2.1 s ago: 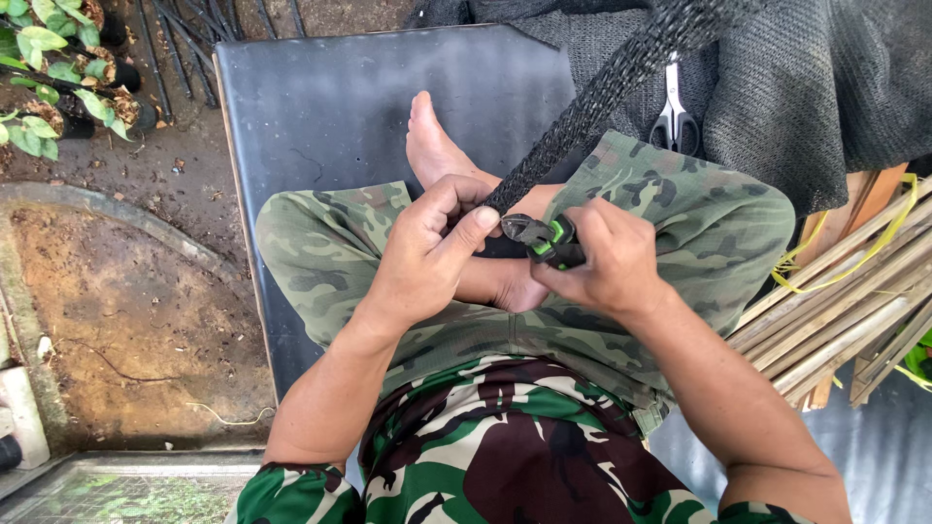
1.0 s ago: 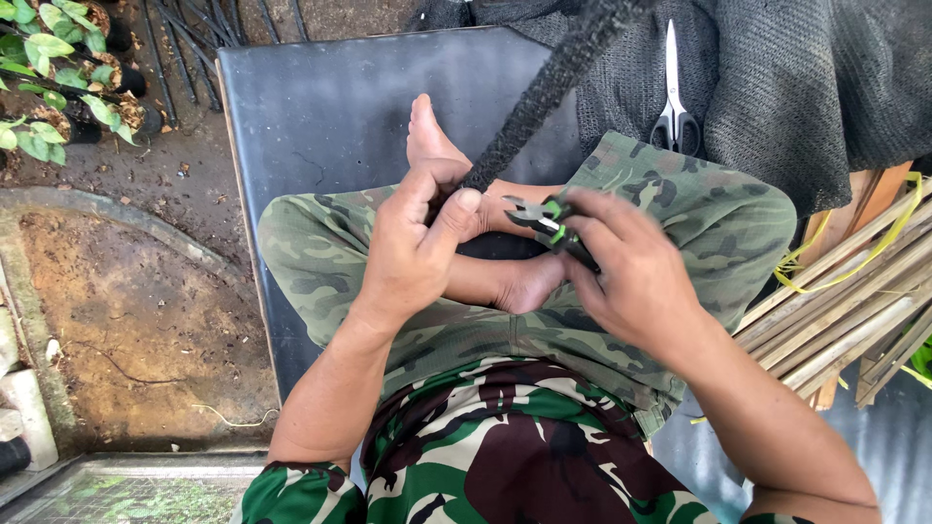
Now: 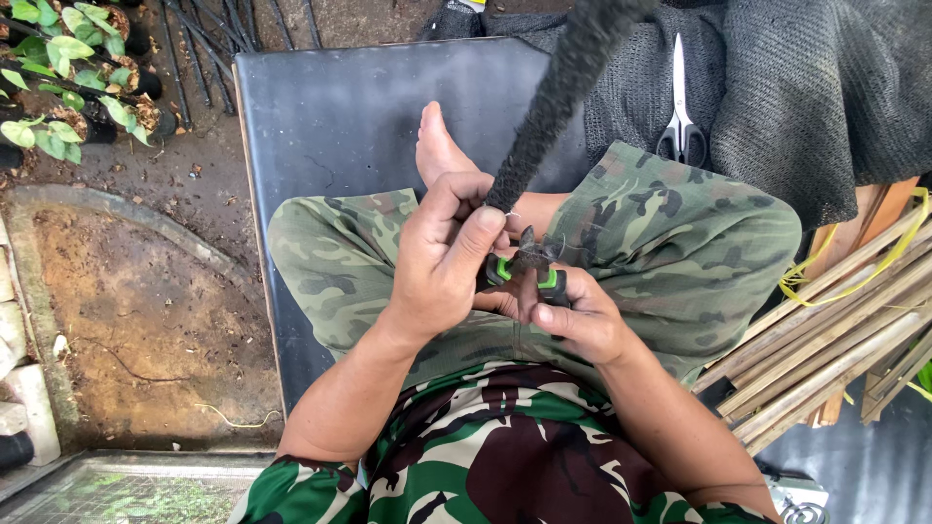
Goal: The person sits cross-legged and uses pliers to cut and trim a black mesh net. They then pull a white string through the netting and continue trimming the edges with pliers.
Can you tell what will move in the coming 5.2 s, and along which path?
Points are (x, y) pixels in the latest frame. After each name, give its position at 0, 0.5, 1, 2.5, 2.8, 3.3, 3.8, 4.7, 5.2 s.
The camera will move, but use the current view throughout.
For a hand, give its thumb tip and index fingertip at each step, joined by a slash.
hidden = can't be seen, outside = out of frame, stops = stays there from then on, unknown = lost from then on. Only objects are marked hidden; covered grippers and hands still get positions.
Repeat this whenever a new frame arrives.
black mesh-wrapped stick: (505, 186) (493, 182) (503, 191) (532, 200) (530, 197) (535, 198) (521, 190) (522, 191) (514, 181)
green and black cutting pliers: (524, 272) (522, 294) (525, 289) (563, 266) (565, 262) (572, 250) (561, 240) (568, 231) (563, 228)
left hand: (494, 214)/(502, 196) (481, 203)/(494, 191) (486, 212)/(510, 198) (506, 217)/(518, 206) (505, 217)/(512, 202) (506, 217)/(513, 204) (504, 208)/(508, 194) (503, 209)/(507, 198) (500, 200)/(499, 189)
right hand: (548, 312)/(536, 320) (548, 321)/(520, 336) (551, 309)/(537, 329) (569, 307)/(573, 279) (554, 291)/(594, 269) (549, 267)/(586, 251) (565, 262)/(584, 239) (566, 249)/(600, 236) (572, 257)/(589, 200)

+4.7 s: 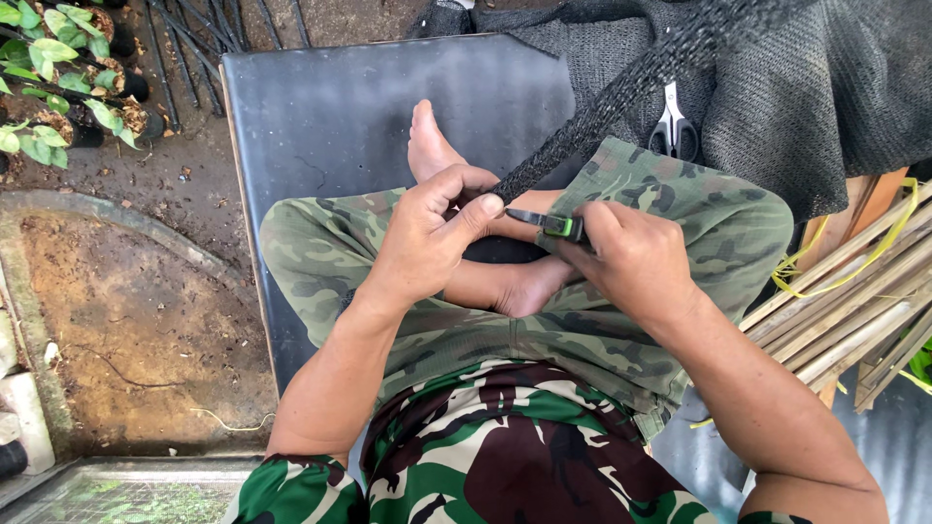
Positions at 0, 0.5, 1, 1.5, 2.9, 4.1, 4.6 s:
black mesh-wrapped stick: (513, 186) (505, 176) (505, 178) (506, 177) (505, 173) (495, 171) (496, 174)
green and black cutting pliers: (561, 226) (555, 223) (559, 229) (560, 223) (569, 212) (534, 254) (527, 251)
right hand: (559, 243)/(592, 229) (565, 251)/(580, 194) (557, 255)/(584, 209) (563, 243)/(591, 225) (588, 232)/(596, 177) (539, 280)/(520, 275) (529, 277)/(516, 276)

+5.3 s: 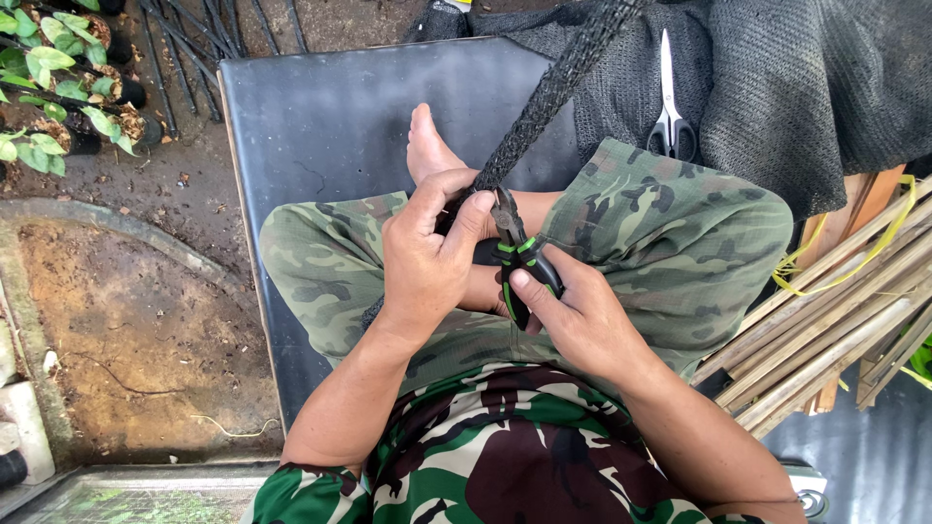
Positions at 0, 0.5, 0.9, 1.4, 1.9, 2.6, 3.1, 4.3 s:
green and black cutting pliers: (517, 250) (512, 250) (501, 253) (504, 252) (516, 248) (535, 234) (531, 229) (507, 239)
right hand: (516, 276)/(507, 278) (515, 271)/(501, 278) (504, 269)/(491, 283) (509, 268)/(494, 278) (510, 266)/(507, 283) (521, 255)/(520, 219) (511, 245)/(548, 209) (491, 257)/(499, 226)

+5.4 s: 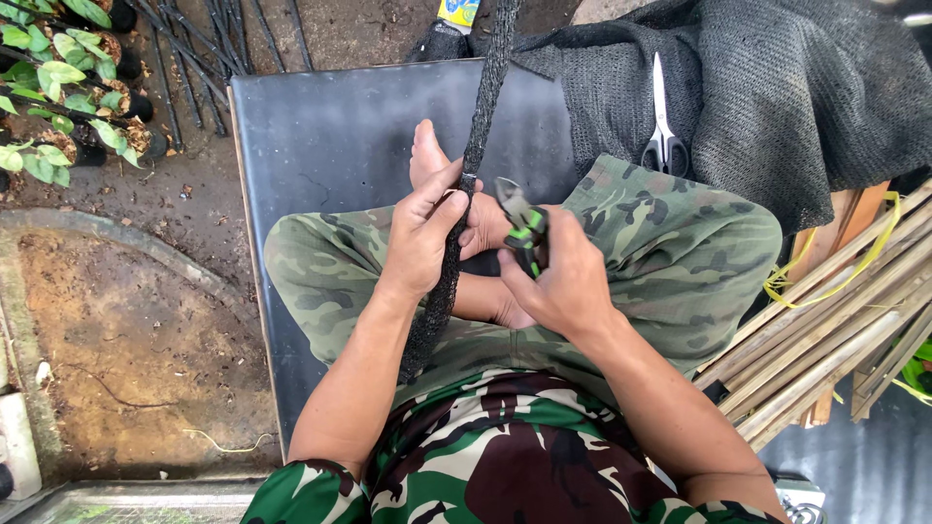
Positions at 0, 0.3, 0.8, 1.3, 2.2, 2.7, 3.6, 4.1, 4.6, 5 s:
black mesh-wrapped stick: (467, 182) (479, 185) (474, 185) (481, 183) (483, 191) (484, 193) (482, 186) (482, 185) (473, 196) (476, 199)
green and black cutting pliers: (524, 227) (510, 225) (509, 225) (511, 224) (553, 234) (561, 239) (520, 216) (521, 216) (535, 229) (532, 231)
left hand: (461, 193)/(472, 163) (469, 207)/(482, 170) (467, 205)/(476, 174) (471, 205)/(482, 171) (474, 224)/(483, 177) (486, 226)/(492, 172) (486, 222)/(496, 174) (480, 226)/(486, 178) stops
right hand: (508, 254)/(538, 214) (499, 252)/(524, 207) (508, 252)/(526, 210) (510, 247)/(529, 199) (531, 259)/(556, 213) (535, 258)/(560, 212) (518, 250)/(530, 194) (516, 251)/(543, 222) (514, 246)/(535, 207) (512, 239)/(533, 204)

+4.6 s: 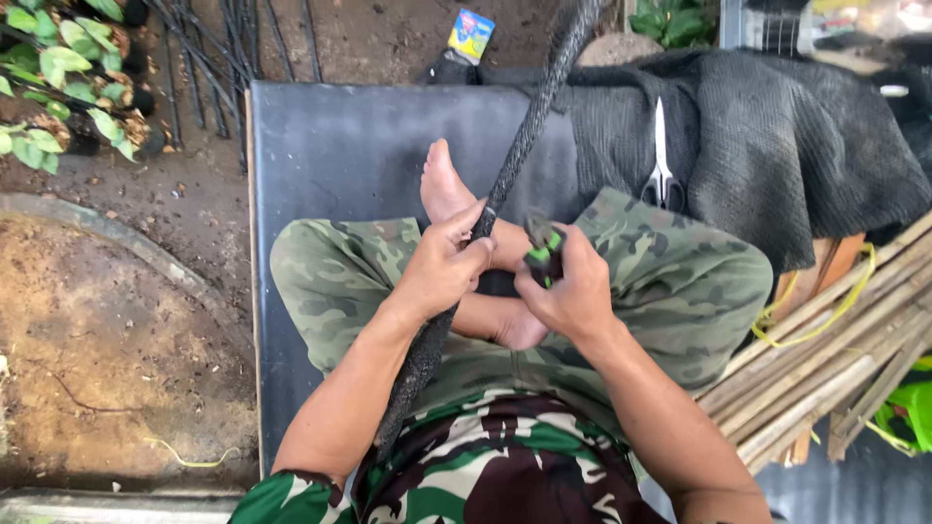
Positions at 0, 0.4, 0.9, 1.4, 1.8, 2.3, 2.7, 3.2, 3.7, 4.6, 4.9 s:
black mesh-wrapped stick: (488, 213) (491, 216) (477, 228) (462, 237) (481, 274) (493, 287) (490, 292) (481, 308) (478, 315) (461, 285) (456, 287)
green and black cutting pliers: (545, 249) (542, 250) (534, 215) (559, 194) stops
left hand: (490, 248)/(499, 202) (490, 243)/(503, 201) (480, 240)/(490, 234) (466, 248)/(469, 246) (491, 275)/(488, 292) (497, 298)/(493, 283) (482, 303)/(483, 301) (484, 315)/(476, 336) (473, 312)/(478, 338) (482, 274)/(469, 271) (483, 272)/(475, 292)
right hand: (525, 264)/(547, 227) (523, 256)/(546, 224) (524, 231)/(540, 198) (525, 187)/(491, 195) (544, 181)/(532, 229) (574, 186)/(552, 236) (558, 193)/(538, 242) (551, 209)/(531, 259) (555, 210)/(534, 258) (517, 214)/(526, 230) (519, 197)/(516, 220)

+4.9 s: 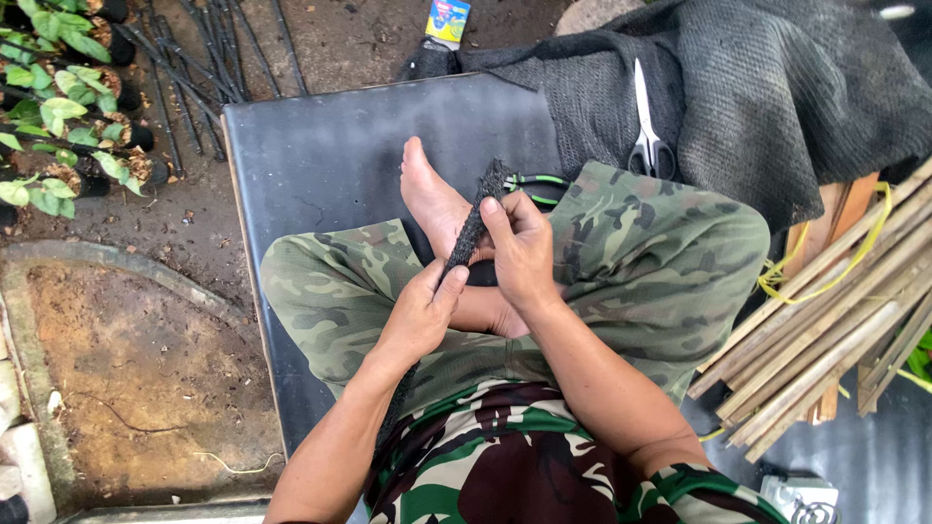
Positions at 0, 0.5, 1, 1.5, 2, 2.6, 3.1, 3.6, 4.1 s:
black mesh-wrapped stick: (435, 291) (455, 312) (460, 312) (466, 307) (466, 310) (464, 330) (474, 334) (474, 314) (477, 301)
left hand: (462, 273)/(459, 292) (481, 306)/(462, 290) (474, 311)/(456, 309) (485, 302)/(469, 292) (481, 310)/(472, 304) (462, 325)/(465, 356) (476, 334)/(460, 368) (489, 314)/(491, 333) (486, 297)/(483, 287)
right hand: (485, 195)/(487, 217) (527, 180)/(512, 226) (523, 188)/(516, 238) (551, 192)/(530, 239) (539, 188)/(523, 244) (556, 189)/(533, 247) (566, 189)/(542, 245) (550, 189)/(532, 246) (531, 187)/(522, 243)

